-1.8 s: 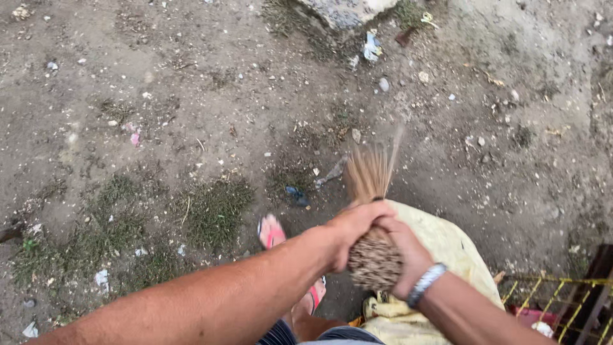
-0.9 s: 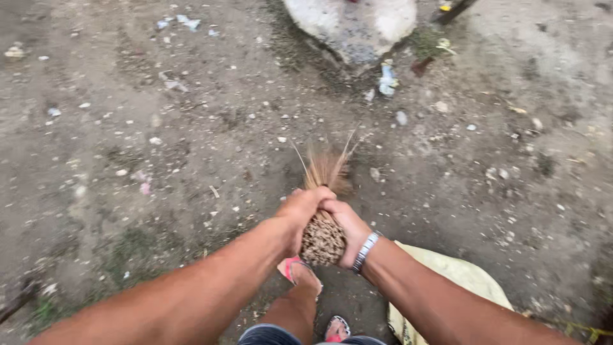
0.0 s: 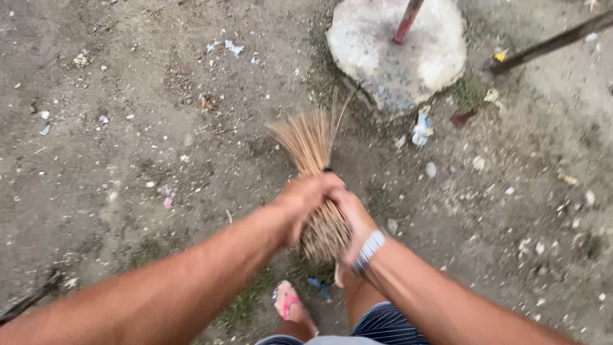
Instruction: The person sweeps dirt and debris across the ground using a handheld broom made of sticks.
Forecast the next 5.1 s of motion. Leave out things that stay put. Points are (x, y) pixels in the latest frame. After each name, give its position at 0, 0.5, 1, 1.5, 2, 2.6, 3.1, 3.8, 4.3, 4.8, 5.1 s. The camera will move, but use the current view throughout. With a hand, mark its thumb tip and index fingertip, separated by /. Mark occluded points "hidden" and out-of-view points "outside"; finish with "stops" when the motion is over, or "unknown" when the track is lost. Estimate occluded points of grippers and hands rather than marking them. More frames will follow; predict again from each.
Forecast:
stick broom: (319, 182) (329, 127) (312, 87) (276, 36) outside outside outside outside outside outside outside
left hand: (338, 182)/(337, 188) (334, 112)/(339, 127) (325, 69)/(331, 89) (282, 21)/(284, 35) outside/(201, 0) outside outside outside outside outside outside
right hand: (325, 192)/(314, 197) (313, 125)/(303, 132) (304, 87)/(290, 95) (279, 58)/(263, 60) (213, 15)/(199, 26) outside outside outside outside outside outside

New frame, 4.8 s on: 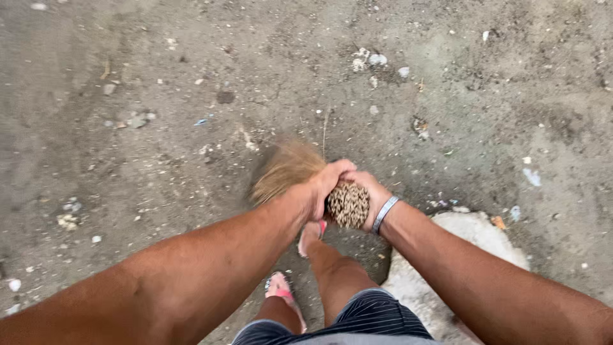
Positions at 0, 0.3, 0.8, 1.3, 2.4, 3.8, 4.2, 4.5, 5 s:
stick broom: (318, 185) (345, 105) (382, 59) (469, 54) outside outside outside outside outside
left hand: (355, 168)/(359, 186) (364, 100)/(360, 107) (408, 53)/(406, 71) (486, 45)/(467, 66) outside outside outside outside outside
right hand: (340, 175)/(326, 186) (344, 117)/(333, 120) (385, 68)/(375, 72) (464, 53)/(451, 46) outside outside outside outside outside

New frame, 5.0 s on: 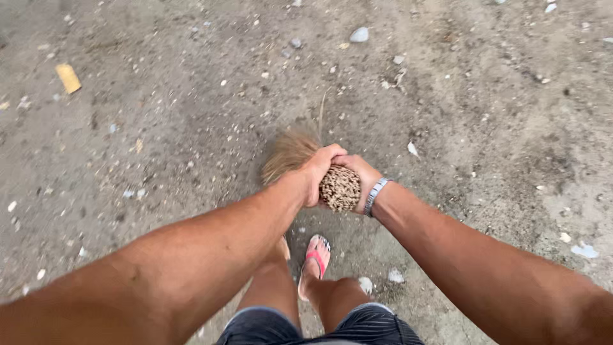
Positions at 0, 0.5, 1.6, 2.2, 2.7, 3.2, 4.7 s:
stick broom: (318, 168) (234, 111) outside outside outside outside outside
left hand: (348, 151)/(352, 168) (257, 101)/(260, 116) outside outside outside outside outside
right hand: (329, 159)/(321, 168) (252, 125)/(244, 137) outside outside outside outside outside

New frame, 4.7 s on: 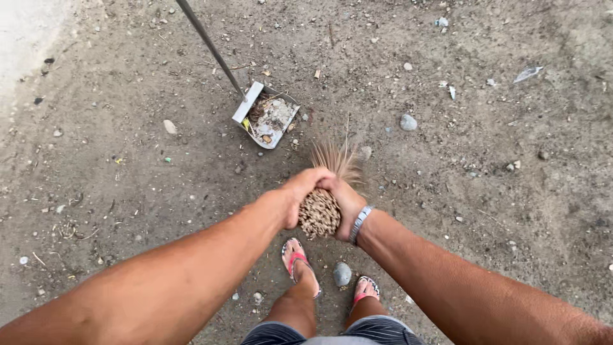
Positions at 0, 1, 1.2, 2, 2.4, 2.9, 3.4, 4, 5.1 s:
stick broom: (329, 187) (330, 146) (299, 147) (290, 152) (286, 129) (319, 82) (339, 68) (353, 74) (297, 95)
left hand: (339, 179)/(340, 193) (335, 143)/(336, 161) (312, 140)/(307, 149) (301, 150)/(303, 163) (300, 123)/(301, 137) (327, 71)/(332, 87) (347, 58)/(351, 77) (362, 64)/(367, 80) (308, 86)/(312, 102)
right hand: (317, 183)/(306, 191) (317, 148)/(308, 155) (293, 150)/(286, 159) (288, 162)/(275, 168) (287, 133)/(278, 142) (306, 79)/(297, 88) (328, 71)/(319, 81) (342, 80)/(334, 90) (298, 107)/(290, 123)

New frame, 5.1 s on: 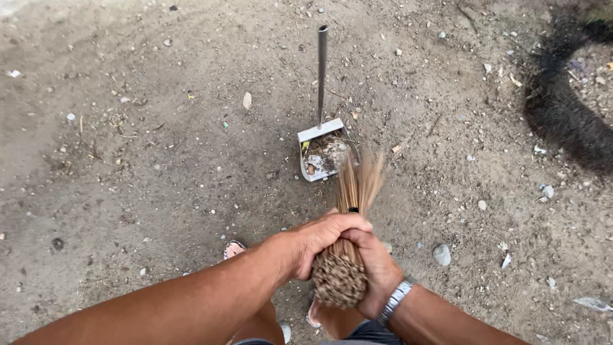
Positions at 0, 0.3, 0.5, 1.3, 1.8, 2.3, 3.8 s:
stick broom: (351, 220) (222, 217) (169, 190) (94, 135) (140, 92) (185, 39) (164, 7)
left hand: (365, 226)/(360, 234) (230, 204)/(233, 225) (180, 186)/(187, 206) (107, 125)/(117, 136) (141, 82)/(152, 93) (184, 26)/(191, 41) outside/(173, 6)
right hand: (343, 231)/(325, 239) (210, 208)/(192, 217) (172, 193)/(157, 206) (117, 147)/(111, 160) (142, 98)/(138, 110) (184, 48)/(182, 65) (168, 17)/(162, 31)

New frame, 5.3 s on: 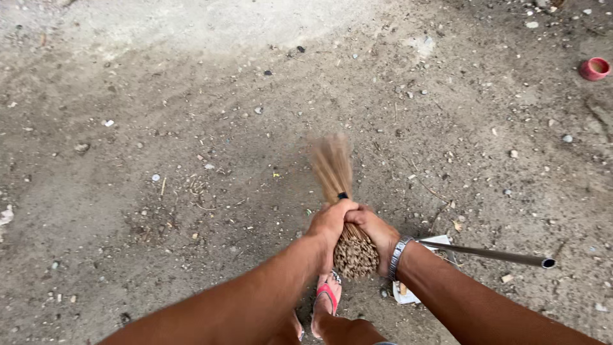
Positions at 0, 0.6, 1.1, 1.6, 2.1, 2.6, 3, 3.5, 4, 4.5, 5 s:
stick broom: (343, 206) (347, 197) (335, 162) (364, 124) (331, 103) (342, 85) (450, 74) (436, 42) (439, 33) outside outside
left hand: (351, 202)/(354, 207) (362, 196)/(364, 206) (341, 154)/(343, 164) (367, 119)/(364, 140) (344, 96)/(334, 106) (349, 75)/(353, 88) (469, 65)/(454, 80) (455, 31)/(448, 52) (444, 27)/(441, 40) outside/(481, 3) outside
right hand: (343, 216)/(335, 219) (356, 211)/(345, 220) (328, 164)/(321, 177) (356, 131)/(347, 138) (343, 117)/(332, 126) (338, 93)/(330, 103) (450, 89)/(436, 97) (435, 52)/(418, 65) (432, 38)/(421, 49) (476, 0)/(463, 10) outside

